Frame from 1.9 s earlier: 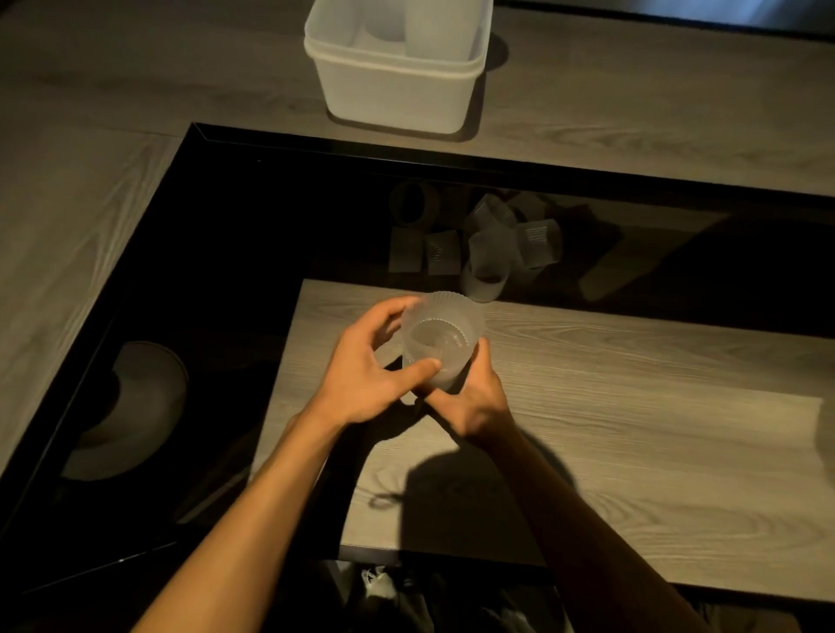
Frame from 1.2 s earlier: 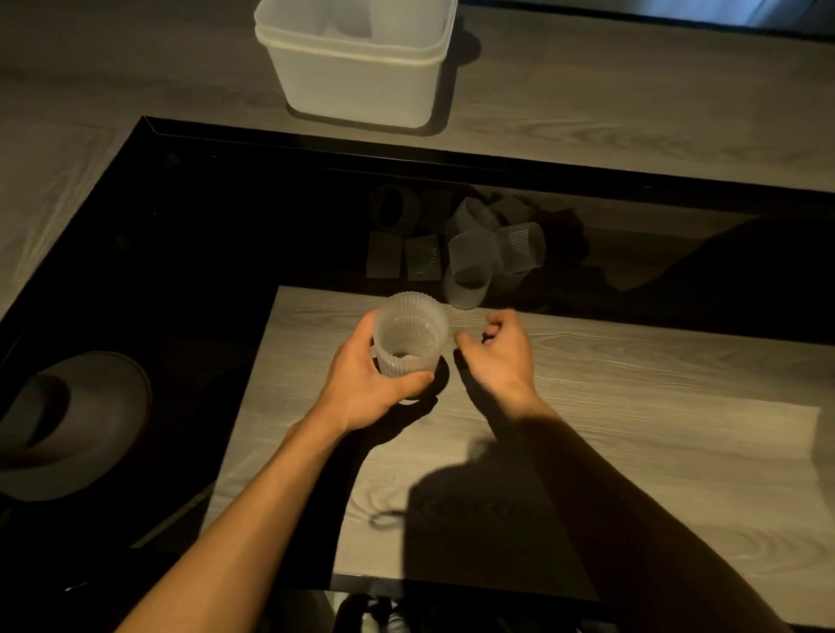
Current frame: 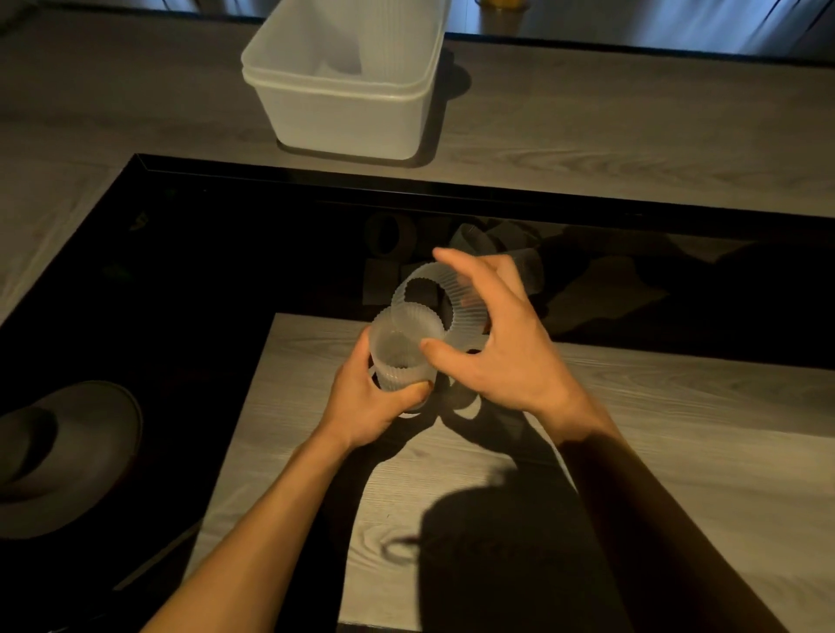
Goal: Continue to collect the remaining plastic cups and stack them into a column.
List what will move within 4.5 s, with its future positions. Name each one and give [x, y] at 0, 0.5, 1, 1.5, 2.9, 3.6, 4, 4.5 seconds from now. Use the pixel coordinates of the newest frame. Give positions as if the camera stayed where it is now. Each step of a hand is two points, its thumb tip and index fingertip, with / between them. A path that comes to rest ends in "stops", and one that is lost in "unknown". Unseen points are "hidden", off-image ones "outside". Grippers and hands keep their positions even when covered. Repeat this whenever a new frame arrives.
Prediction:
stack of ribbed translucent cups: [404, 350] [397, 368] [397, 371] [397, 371] [411, 342] [409, 343] [407, 342] [399, 366]
ribbed translucent plastic cup: [441, 308] [412, 323] [402, 319] [401, 318] hidden hidden hidden hidden
ribbed translucent plastic cup: [460, 285] [460, 285] [460, 285] [460, 285] [460, 285] [472, 299] [461, 275] [405, 303]
right hand: [425, 342]/[440, 252] [392, 351]/[402, 273] [387, 345]/[385, 267] [387, 341]/[398, 276] [454, 322]/[483, 321] [461, 322]/[490, 288] [451, 313]/[469, 216] [397, 340]/[400, 245]

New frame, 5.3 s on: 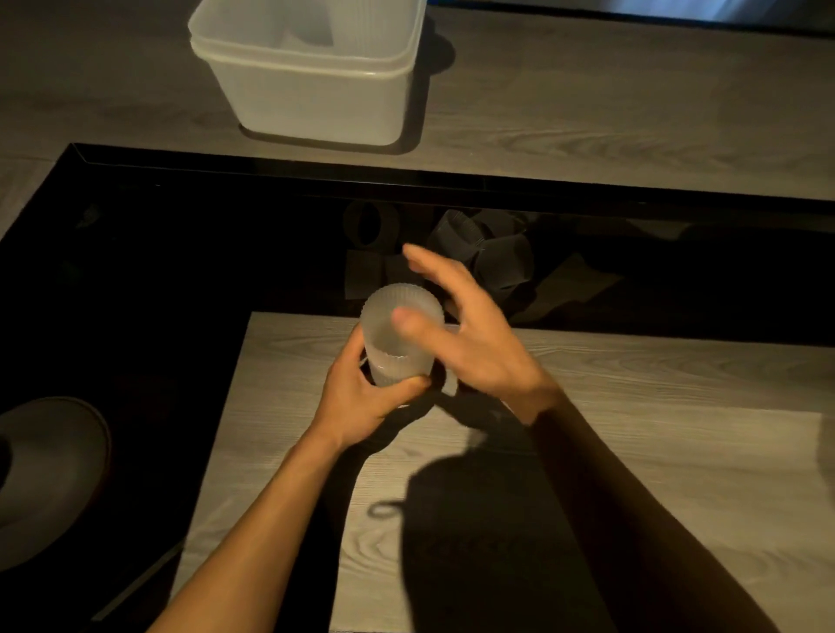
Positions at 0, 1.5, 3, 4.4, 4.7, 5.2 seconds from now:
stack of ribbed translucent cups: [398, 350] [399, 352] [401, 339] [399, 347] [397, 357] [372, 348]
ribbed translucent plastic cup: [504, 261] [402, 295] hidden hidden hidden hidden
ribbed translucent plastic cup: hidden hidden [506, 282] [404, 289] [403, 309] hidden
left hand: [427, 382]/[399, 328] [425, 384]/[397, 327] [429, 383]/[397, 323] [425, 383]/[397, 326] [432, 383]/[399, 325] [403, 389]/[365, 332]
right hand: [388, 316]/[402, 248] [412, 337]/[435, 254] [431, 363]/[445, 290] [402, 338]/[427, 241] [401, 345]/[420, 261] [468, 339]/[489, 295]

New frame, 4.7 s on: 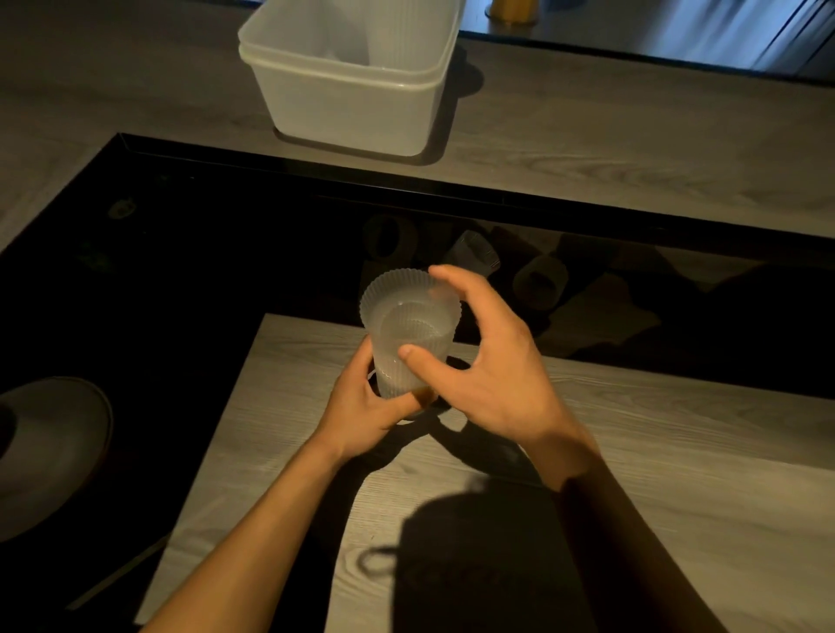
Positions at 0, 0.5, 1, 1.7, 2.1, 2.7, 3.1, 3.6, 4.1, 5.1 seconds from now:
stack of ribbed translucent cups: [402, 365] [378, 354] [467, 348] [483, 349] [481, 355] [471, 348] [395, 347] [356, 337] [356, 338] [357, 359]
ribbed translucent plastic cup: [540, 282] [540, 282] [540, 282] [698, 326] [603, 291] [536, 312] hidden hidden hidden hidden
ribbed translucent plastic cup: [420, 288] [420, 288] [420, 288] [420, 288] [420, 288] [420, 288] [420, 290] [421, 292] [421, 295] [349, 297]
left hand: [435, 395]/[407, 334] [405, 399]/[373, 337] [483, 397]/[464, 338] [502, 394]/[482, 332] [504, 397]/[482, 331] [496, 401]/[466, 331] [423, 393]/[392, 336] [388, 383]/[353, 328] [394, 382]/[354, 325] [395, 385]/[361, 335]
right hand: [406, 348]/[433, 268] [476, 355]/[500, 313] [605, 362]/[612, 354] [576, 341]/[599, 317] [522, 339]/[550, 261] [469, 382]/[523, 266] [470, 323]/[476, 288] [427, 317]/[432, 317] [405, 301]/[419, 292] [313, 323]/[325, 241]

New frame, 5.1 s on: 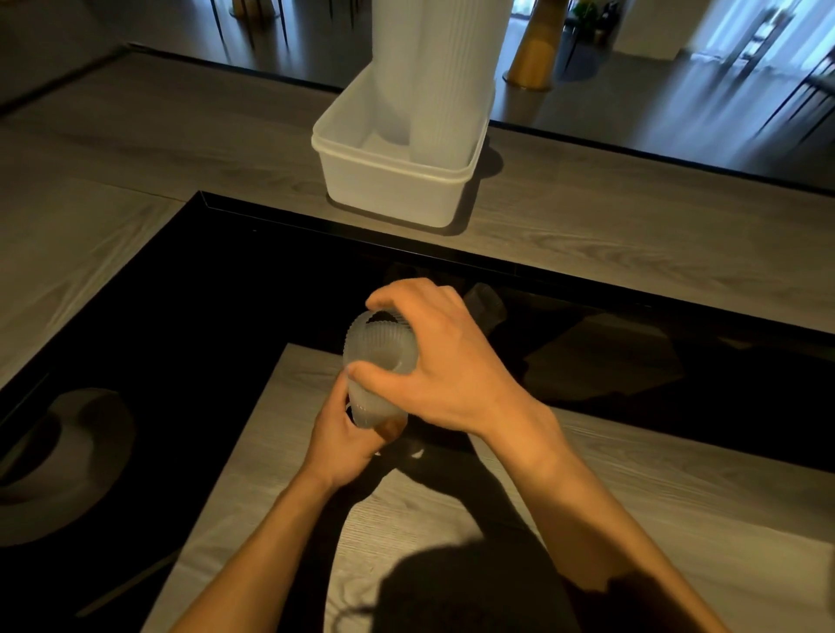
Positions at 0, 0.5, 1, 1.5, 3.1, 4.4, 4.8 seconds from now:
stack of ribbed translucent cups: [374, 395] [378, 394] [327, 373] [316, 364] [319, 373] [377, 356] [380, 358]
ribbed translucent plastic cup: [393, 325] [393, 325] [393, 325] [393, 325] [313, 327] hidden hidden
ribbed translucent plastic cup: [484, 307] [484, 307] [484, 307] [484, 307] [484, 307] [487, 310] [463, 350]
left hand: [408, 423]/[379, 373] [403, 430]/[379, 374] [357, 421]/[324, 369] [351, 406]/[320, 360] [348, 406]/[316, 345] [396, 402]/[375, 350] [401, 401]/[376, 349]
right hand: [352, 365]/[366, 296] [361, 394]/[374, 293] [430, 358]/[439, 336] [383, 351]/[401, 357] [306, 372]/[332, 290] [481, 319]/[504, 319] [457, 365]/[487, 347]

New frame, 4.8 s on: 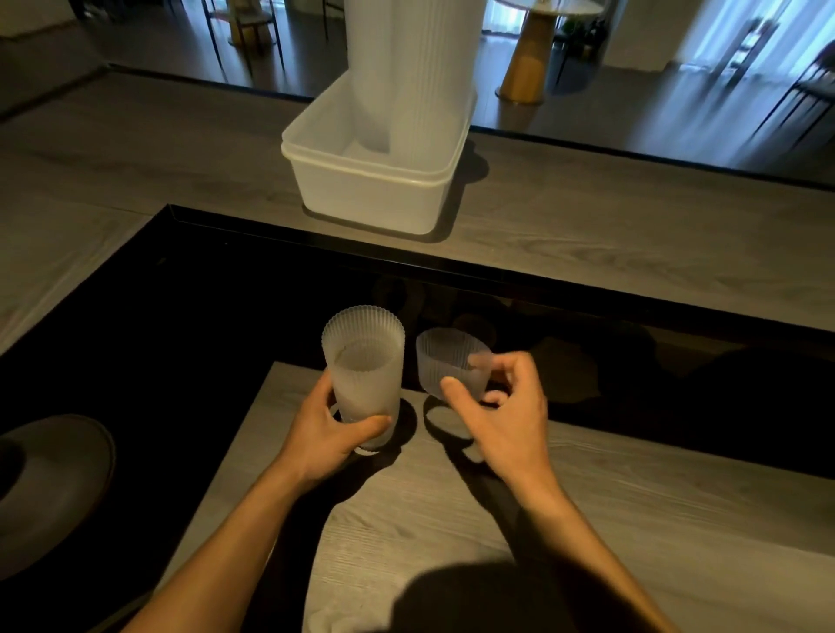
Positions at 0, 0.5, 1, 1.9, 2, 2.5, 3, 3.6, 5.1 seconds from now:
stack of ribbed translucent cups: [365, 375] [367, 388] [368, 398] [365, 391] [367, 391] [369, 389] [374, 389] stops
ribbed translucent plastic cup: [453, 364] [359, 319] [367, 334] [362, 320] [365, 316] [363, 321] [364, 321] hidden hidden
ribbed translucent plastic cup: [475, 332] [475, 332] [475, 332] [475, 332] [475, 332] [475, 332] [475, 332] [475, 332] [382, 316]
left hand: [389, 420]/[362, 365] [389, 432]/[366, 370] [394, 436]/[366, 374] stops
right hand: [446, 380]/[478, 360] [350, 366]/[384, 293] [348, 371]/[374, 291] [337, 360]/[373, 264] [337, 360]/[390, 269] [346, 356]/[379, 279] [343, 361]/[386, 283] [466, 383]/[472, 361] [360, 354]/[416, 276]

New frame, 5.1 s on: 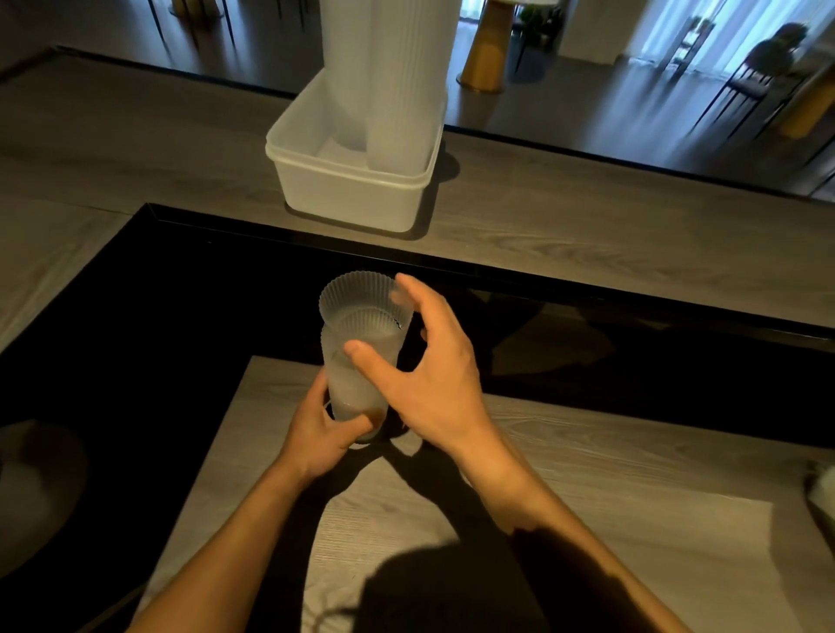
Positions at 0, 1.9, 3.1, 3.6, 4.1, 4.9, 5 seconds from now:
stack of ribbed translucent cups: [359, 375] [289, 360] [295, 368] [295, 361] [297, 354] [307, 342] [305, 344]
ribbed translucent plastic cup: hidden [377, 290] [288, 301] [302, 323] hidden hidden hidden
left hand: [379, 419]/[357, 363] [328, 417]/[296, 370] [321, 405]/[293, 349] [318, 407]/[291, 354] [324, 403]/[286, 351] [329, 392]/[298, 340] [330, 394]/[297, 343]
right hand: [350, 347]/[398, 274] [389, 293]/[393, 292] [285, 341]/[308, 271] [275, 377]/[314, 273] [374, 359]/[374, 333] [362, 315]/[403, 298] [366, 328]/[403, 307]

